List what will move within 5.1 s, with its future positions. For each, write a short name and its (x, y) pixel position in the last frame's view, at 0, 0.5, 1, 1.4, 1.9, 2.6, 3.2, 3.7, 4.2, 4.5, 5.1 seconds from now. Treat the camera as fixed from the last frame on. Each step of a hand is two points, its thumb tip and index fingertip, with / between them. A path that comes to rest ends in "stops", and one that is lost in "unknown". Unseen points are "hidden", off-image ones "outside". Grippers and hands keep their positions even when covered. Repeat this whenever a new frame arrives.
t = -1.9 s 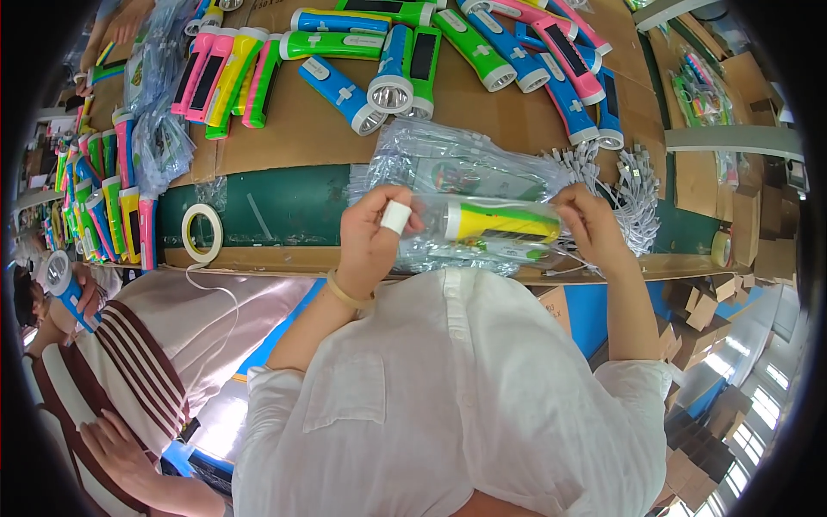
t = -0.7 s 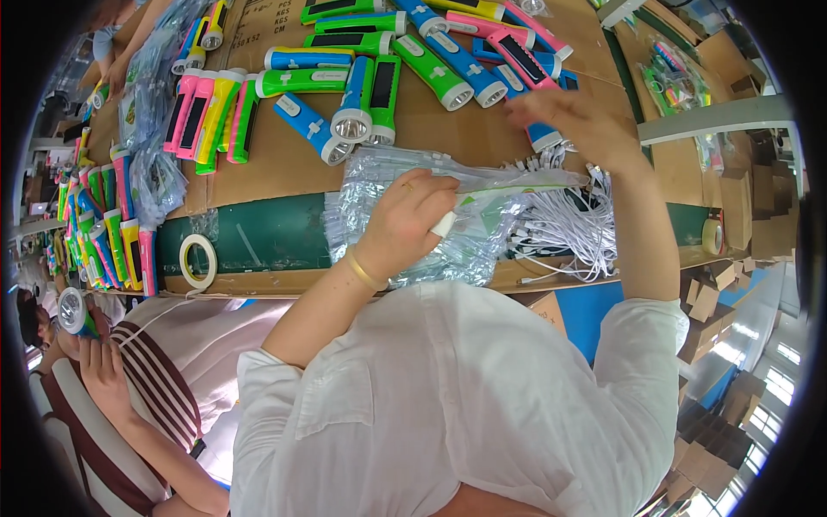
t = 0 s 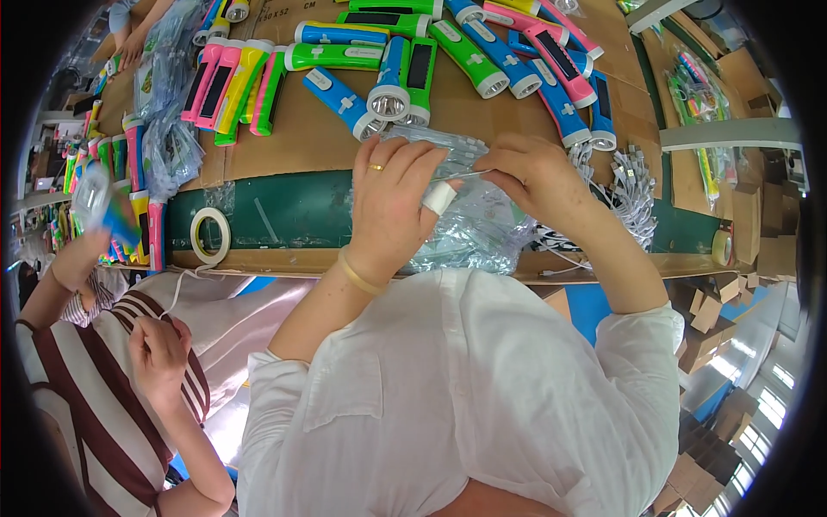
blue and yellow flashlight: (601, 111) (601, 111) (601, 111) (601, 111) (601, 111) (601, 111) (601, 111) (617, 117) (564, 234) (496, 214) (526, 228)
clear plastic bag: (472, 200) (471, 209) (469, 224) (459, 215) (453, 220) (496, 246) (485, 235) (496, 230) (487, 227) (488, 238) (497, 222)
left hand: (449, 185)/(443, 164) (456, 205)/(451, 188) (457, 217)/(454, 208) (427, 207)/(423, 198) (433, 214)/(431, 202) (471, 268)/(470, 263) (423, 247)/(420, 241) (455, 264)/(459, 252) (459, 241)/(461, 232) (471, 237)/(469, 226) (444, 225)/(443, 214)
right hand: (492, 178)/(486, 167) (488, 188)/(476, 173) (475, 212)/(472, 195) (488, 199)/(488, 188) (462, 208)/(453, 205) (507, 232)/(510, 220) (553, 238)/(548, 233) (608, 141)/(628, 130) (558, 245)/(544, 179) (496, 235)/(490, 190) (571, 206)/(576, 195)

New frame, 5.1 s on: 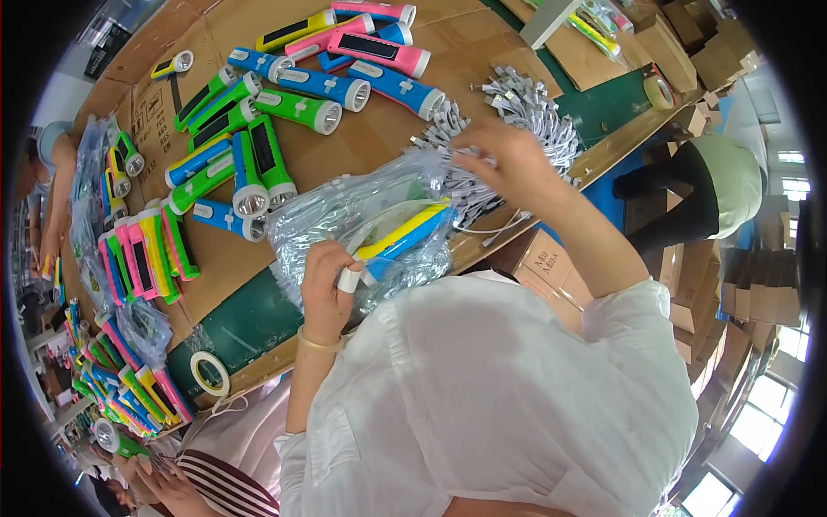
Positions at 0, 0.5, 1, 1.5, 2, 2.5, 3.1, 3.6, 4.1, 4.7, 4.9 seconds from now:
blue and yellow flashlight: (403, 237) (402, 240) (398, 245) (390, 248) (378, 259) (372, 270) outside hidden hidden hidden hidden
clear plastic bag: (403, 233) (404, 235) (402, 238) (397, 239) (380, 249) (371, 263) outside hidden hidden hidden hidden
clear plastic bag: hidden hidden hidden hidden hidden hidden (385, 203) (367, 216) (353, 232) (380, 222) (389, 229)
white USB cable: hidden (513, 103) (490, 69) (419, 204) (390, 248) hidden hidden hidden hidden hidden hidden
left hand: (359, 266)/(350, 260) (358, 268)/(347, 263) (361, 264)/(351, 258) (361, 263)/(348, 259) (347, 275)/(334, 266) (333, 275)/(329, 268) (344, 206)/(340, 188) (345, 219)/(342, 209) (315, 249)/(308, 239) (358, 266)/(361, 256) (378, 271)/(384, 262)
right hand: (460, 173)/(458, 159) (521, 108)/(517, 106) outside/(503, 4) (449, 204)/(458, 207) (407, 245)/(406, 234) (376, 248)/(369, 239) outside (367, 198)/(361, 191) (342, 231)/(322, 230) (298, 157)/(270, 159) (262, 159)/(236, 177)

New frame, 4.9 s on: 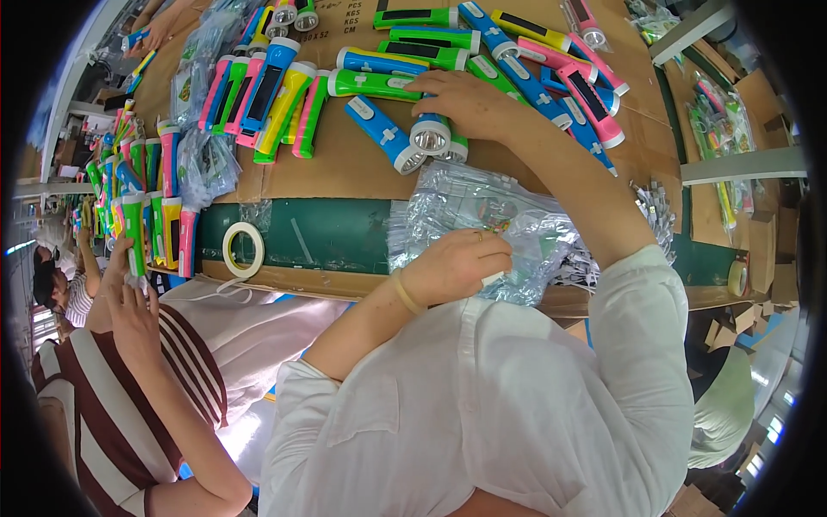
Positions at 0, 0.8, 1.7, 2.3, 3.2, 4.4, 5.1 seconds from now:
blue and green flashlight: (432, 119) (521, 247) (511, 257) (506, 260) (489, 262) (701, 116) hidden
clear plastic bag: (523, 246) (513, 263) (513, 253) (507, 253) (488, 255) (703, 114) hidden
clear plastic bag: hidden hidden hidden hidden hidden (523, 225) (500, 223)
white USB cable: hidden hidden (658, 235) (572, 210) hidden hidden hidden
left hand: (489, 272)/(503, 269) (478, 267)/(483, 259) (463, 242)/(462, 234) (474, 244)/(473, 234) (446, 244)/(447, 233) (480, 195)/(501, 180) (480, 202)/(482, 188)
right hand: (445, 110)/(413, 107) (533, 263)/(527, 230) (669, 242)/(665, 239) (622, 228)/(615, 230) (478, 242)/(477, 231) (708, 107)/(703, 99) (509, 209)/(511, 195)

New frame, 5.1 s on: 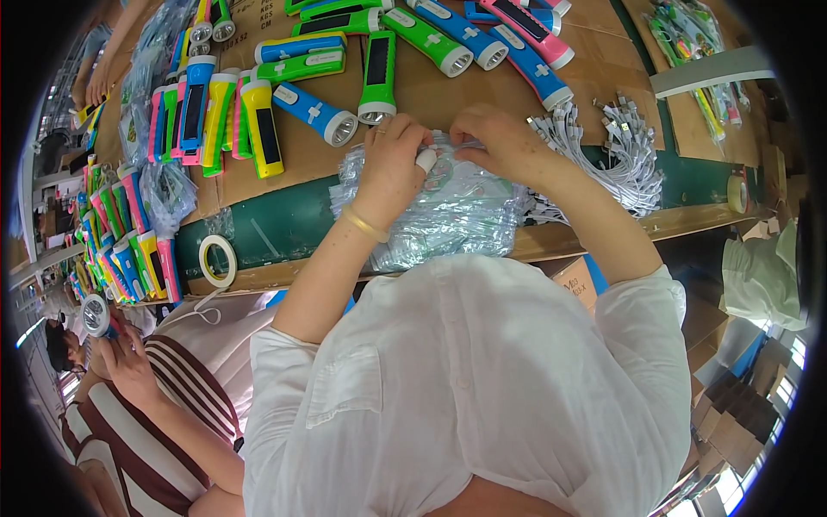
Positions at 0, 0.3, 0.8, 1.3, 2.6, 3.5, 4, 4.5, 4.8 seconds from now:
green and blue flashlight with solar panel: (379, 76) (379, 76) (379, 76) (379, 76) (476, 104) (467, 176) (482, 206) stops
clear plastic bag: (455, 172) (454, 172) (438, 184) (433, 182) (475, 191) (458, 205) (480, 199) stops
white USB cable: hidden hidden hidden hidden hidden hidden (613, 160) (659, 139) (600, 153)
left hand: (428, 155)/(426, 140) (425, 159)/(427, 145) (392, 173)/(385, 162) (415, 178)/(406, 160) (442, 208)/(444, 200) (419, 208)/(417, 200) (414, 196)/(411, 191) (423, 202)/(420, 191) (425, 204)/(420, 195)
right hand: (462, 155)/(461, 140) (463, 152)/(462, 142) (429, 169)/(404, 156) (439, 164)/(430, 159) (471, 109)/(469, 73) (484, 195)/(473, 161) (594, 171)/(603, 166) (687, 167)/(672, 177) (670, 146)/(650, 167)

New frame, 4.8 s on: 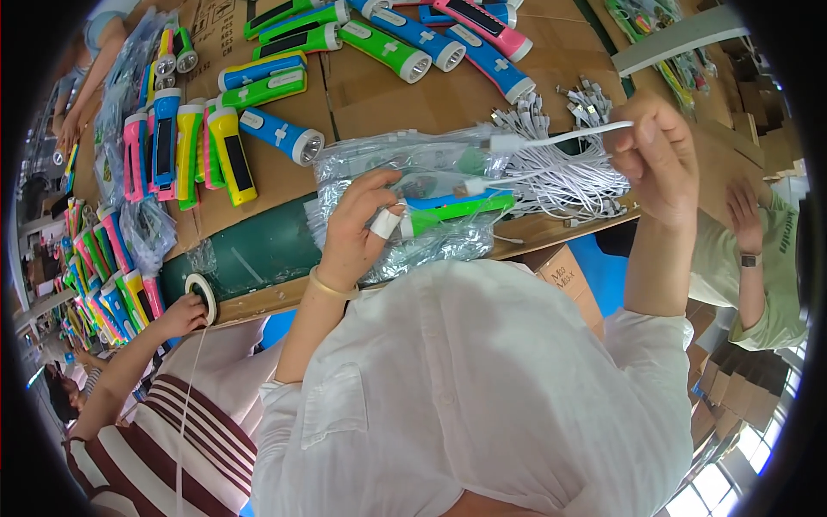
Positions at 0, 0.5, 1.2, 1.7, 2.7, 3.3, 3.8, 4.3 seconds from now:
green and blue flashlight with solar panel: (455, 211) (442, 209) (439, 212) (475, 78) hidden hidden hidden hidden
clear plastic bag: (452, 203) (440, 198) (431, 204) (478, 68) hidden hidden hidden hidden
clear plastic bag: hidden hidden hidden (428, 176) (441, 162) (412, 183) (408, 186) (421, 176)
white USB cable: (569, 136) (448, 175) hidden hidden hidden hidden hidden hidden
left hand: (400, 211)/(394, 203) (398, 207)/(391, 197) (371, 212)/(372, 203) (377, 176)/(374, 160) (393, 159)/(397, 145) (360, 181)/(356, 169) (359, 186)/(353, 174) (368, 199)/(371, 188)
right hand: (639, 118)/(622, 142) (475, 195)/(486, 193) (428, 198)/(428, 186) (527, 78)/(521, 77) (449, 120)/(441, 103) (399, 167)/(383, 160) (397, 173)/(371, 172) (466, 145)/(461, 130)

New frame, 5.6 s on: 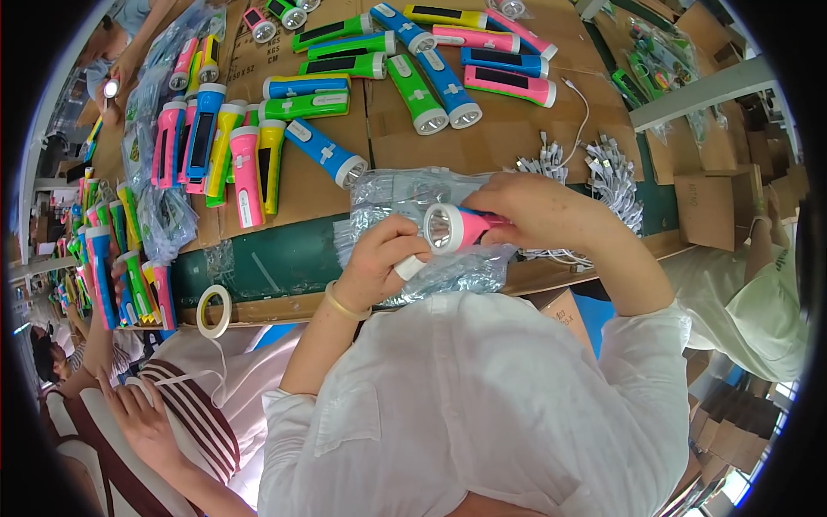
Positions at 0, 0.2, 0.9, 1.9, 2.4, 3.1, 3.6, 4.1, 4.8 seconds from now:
blue and pink flashlight: (468, 227) (455, 244) (464, 236) (465, 237) (466, 236) (445, 239) (483, 205) hidden hidden
clear plastic bag: (463, 252) (465, 249) (463, 229) (463, 229) (464, 228) (432, 236) (476, 202) hidden hidden
clear plastic bag: hidden hidden hidden hidden hidden hidden hidden (471, 203) (445, 201)
white USB cable: (585, 112) (585, 112) (591, 104) (555, 143) (491, 198) hidden hidden hidden hidden
left hand: (426, 258)/(425, 249) (441, 257)/(439, 247) (417, 242)/(415, 232) (418, 245)/(412, 238) (418, 246)/(413, 237) (400, 242)/(398, 231) (387, 210)/(386, 201) (427, 180)/(434, 173) (407, 192)/(413, 177)
right hand: (482, 238)/(471, 209) (481, 249)/(470, 232) (600, 127)/(599, 121) (592, 169)/(578, 169) (530, 216)/(533, 217) (426, 238)/(423, 220) (530, 179)/(527, 178) (595, 66)/(595, 56) (463, 184)/(457, 174)

